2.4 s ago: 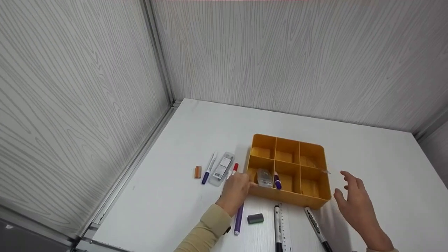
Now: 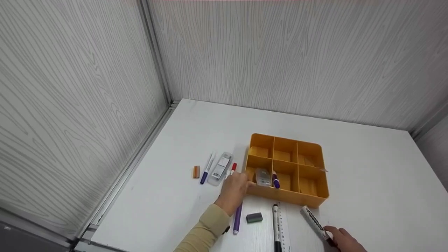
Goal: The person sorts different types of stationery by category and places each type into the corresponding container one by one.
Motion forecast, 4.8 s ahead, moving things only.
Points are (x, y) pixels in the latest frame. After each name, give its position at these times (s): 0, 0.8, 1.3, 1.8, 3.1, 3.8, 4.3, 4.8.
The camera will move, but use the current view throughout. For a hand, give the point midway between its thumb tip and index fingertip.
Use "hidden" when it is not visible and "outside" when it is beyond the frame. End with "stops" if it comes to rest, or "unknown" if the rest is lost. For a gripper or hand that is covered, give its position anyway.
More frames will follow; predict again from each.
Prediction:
white marker with black cap and lettering: (318, 227) (315, 207) (306, 189) (295, 184) (281, 181) stops
right hand: (317, 238) (321, 219) (315, 201) (304, 192) (281, 187) (280, 187) (289, 196) (283, 215)

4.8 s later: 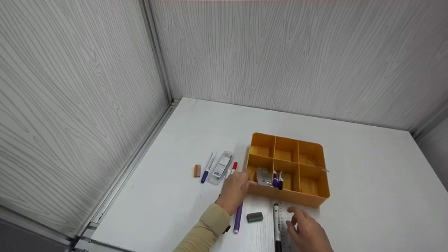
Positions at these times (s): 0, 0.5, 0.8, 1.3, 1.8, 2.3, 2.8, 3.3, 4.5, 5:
white marker with black ends: (277, 228) (277, 224) (276, 224) (276, 221) (276, 213) (297, 195) (293, 188) (294, 186) (285, 183) (286, 182)
right hand: (283, 215) (270, 231) (270, 231) (273, 228) (275, 221) (294, 198) (293, 192) (293, 188) (280, 183) (282, 183)

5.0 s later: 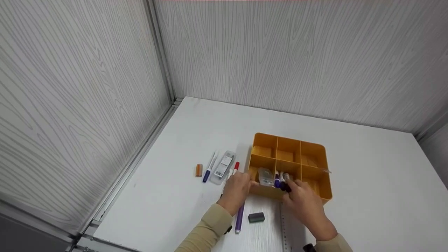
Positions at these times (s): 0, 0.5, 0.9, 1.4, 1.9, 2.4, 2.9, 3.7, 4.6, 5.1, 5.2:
clear plastic ruler: (286, 228) (286, 228) (286, 228) (286, 228) (289, 226) (285, 227) (284, 226) (300, 220) (321, 180) (321, 168) (321, 167)
right hand: (284, 184) (284, 183) (292, 200) (286, 231) (287, 242) (292, 243) (292, 235) (308, 226) (330, 190) (327, 173) (325, 172)

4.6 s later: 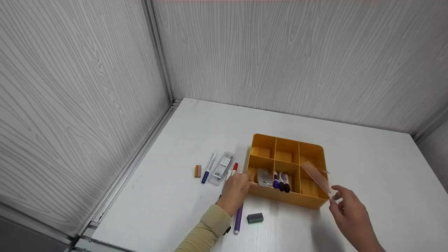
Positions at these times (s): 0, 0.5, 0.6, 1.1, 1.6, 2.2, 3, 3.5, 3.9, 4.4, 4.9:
clear plastic ruler: (318, 180) (319, 168) (319, 168) (315, 166) stops
right hand: (328, 190) (325, 174) (323, 172) (318, 168) (312, 168) (312, 170) (296, 179) (263, 210) (250, 220) (249, 218) (251, 217)

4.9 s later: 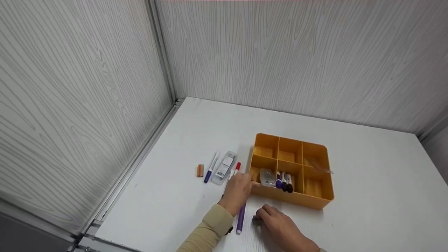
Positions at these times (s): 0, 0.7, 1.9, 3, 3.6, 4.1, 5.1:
dark gray and green eraser: (257, 220) (272, 218) (310, 180) stops
right hand: (254, 217) (267, 216) (305, 179) (304, 182) (303, 176) (302, 176) (274, 203)

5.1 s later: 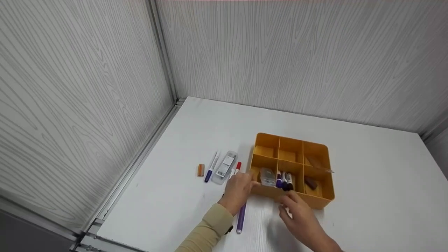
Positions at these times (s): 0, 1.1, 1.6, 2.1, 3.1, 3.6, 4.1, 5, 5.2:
purple pen: (242, 216) (242, 214) (245, 211) (249, 210) (273, 207) (279, 206) (290, 189) (297, 187) (294, 188)
right hand: (274, 202) (233, 229) (237, 227) (248, 225) (280, 211) (288, 203) (303, 193) (300, 188) (291, 190)

